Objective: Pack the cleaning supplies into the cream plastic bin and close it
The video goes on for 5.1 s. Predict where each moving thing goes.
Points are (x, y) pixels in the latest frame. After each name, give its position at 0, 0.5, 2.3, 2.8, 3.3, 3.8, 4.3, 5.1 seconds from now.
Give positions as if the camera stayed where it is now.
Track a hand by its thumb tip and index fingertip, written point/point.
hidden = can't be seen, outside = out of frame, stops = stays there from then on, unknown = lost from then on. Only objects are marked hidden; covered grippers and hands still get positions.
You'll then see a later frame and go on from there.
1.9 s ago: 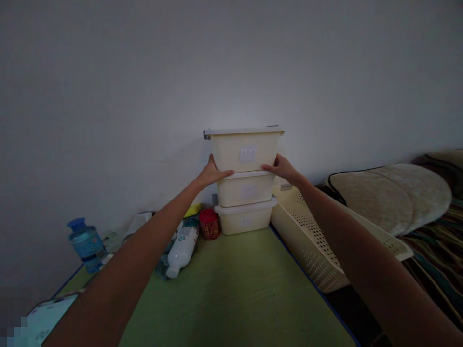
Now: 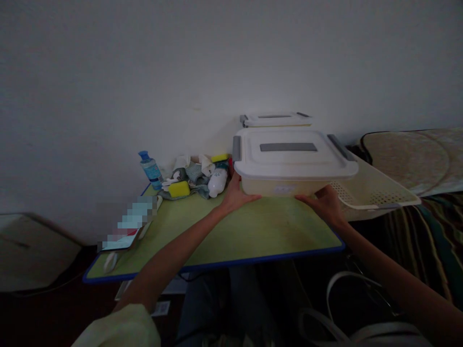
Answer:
cream plastic bin: (287, 181) (276, 195) (273, 199) stops
white bin lid with gray handle: (289, 150) (276, 171) (272, 176) stops
left hand: (260, 195)/(247, 169) (256, 210)/(243, 185) (247, 215)/(244, 188) (233, 191)/(228, 176) (241, 169)/(231, 159) (240, 174)/(237, 159) stops
right hand: (294, 195)/(304, 181) (285, 209)/(294, 197) (283, 212)/(292, 198) (304, 193)/(306, 179) (303, 167)/(292, 164) (303, 172)/(295, 160) unknown

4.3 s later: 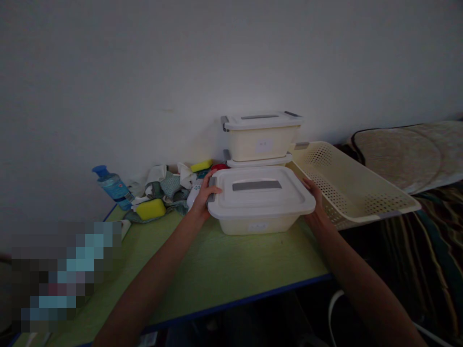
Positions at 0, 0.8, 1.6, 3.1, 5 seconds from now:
white bin lid with gray handle: (259, 189) (259, 190) (259, 189) (259, 189) (272, 125)
left hand: (220, 190)/(217, 169) (218, 187)/(218, 172) (217, 186)/(218, 171) (210, 187)/(212, 174) (234, 142)/(229, 123)

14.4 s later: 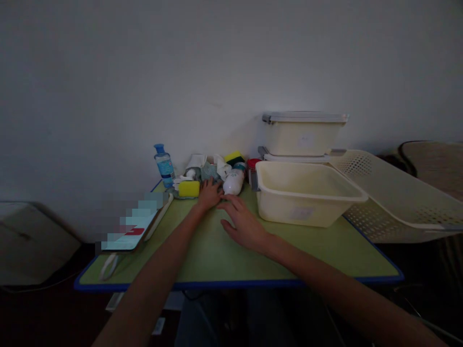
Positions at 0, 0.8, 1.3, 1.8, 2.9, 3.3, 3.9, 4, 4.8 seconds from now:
white disinfectant bottle with teal label: (234, 181) (234, 181) (235, 181) (234, 183) (228, 177) (221, 181) (211, 177) (210, 180) (228, 200)
left hand: (222, 190)/(222, 182) (222, 190)/(225, 190) (238, 184)/(231, 177) (235, 183)/(229, 177) (239, 186)/(228, 174) (219, 172)/(222, 172) (197, 173)/(209, 164) (199, 175)/(208, 167) unknown
right hand: (224, 219)/(216, 208) (229, 207)/(222, 197) (230, 208)/(226, 203) (235, 193)/(234, 185) (222, 205)/(239, 171) (219, 209)/(229, 175) (230, 190)/(236, 186) (231, 188)/(233, 186) (238, 185)/(237, 185)

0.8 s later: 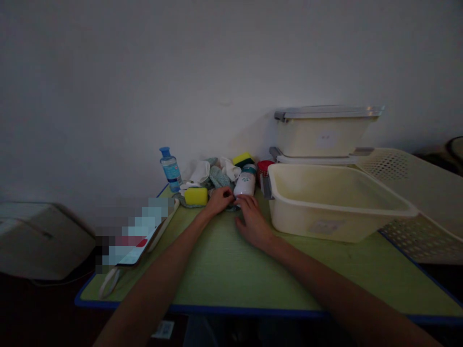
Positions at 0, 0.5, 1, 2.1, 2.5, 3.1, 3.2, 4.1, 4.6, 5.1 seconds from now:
white disinfectant bottle with teal label: (245, 184) (245, 186) (243, 188) (237, 183) (229, 187) (218, 182) (218, 185) (237, 208) (238, 205) (234, 199)
left hand: (231, 196)/(233, 196) (248, 190)/(241, 182) (245, 188)/(238, 182) (250, 194)/(237, 179) (228, 177)/(231, 177) (203, 178)/(217, 169) (206, 180)/(215, 171) unknown
right hand: (238, 216)/(231, 205) (240, 217)/(235, 212) (245, 200)/(243, 191) (230, 215)/(249, 176) (227, 220)/(239, 182) (240, 198)/(246, 193) (240, 195)/(243, 193) (249, 192)/(247, 192) (246, 194)/(244, 184) (228, 215)/(244, 179)

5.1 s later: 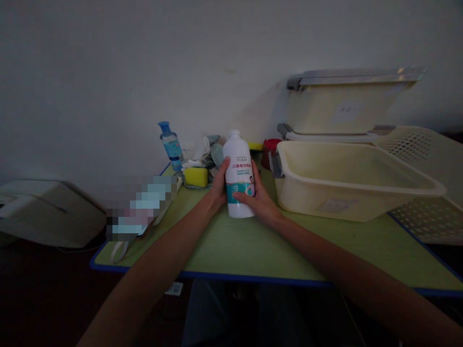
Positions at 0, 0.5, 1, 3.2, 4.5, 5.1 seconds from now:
white disinfectant bottle with teal label: (239, 177) (239, 178) (239, 179) (236, 178) (226, 162) (312, 105)
right hand: (233, 192)/(250, 156) (229, 199)/(252, 156) (231, 197)/(251, 157) (229, 197)/(250, 161) (234, 215)/(245, 147) (334, 161)/(324, 86)

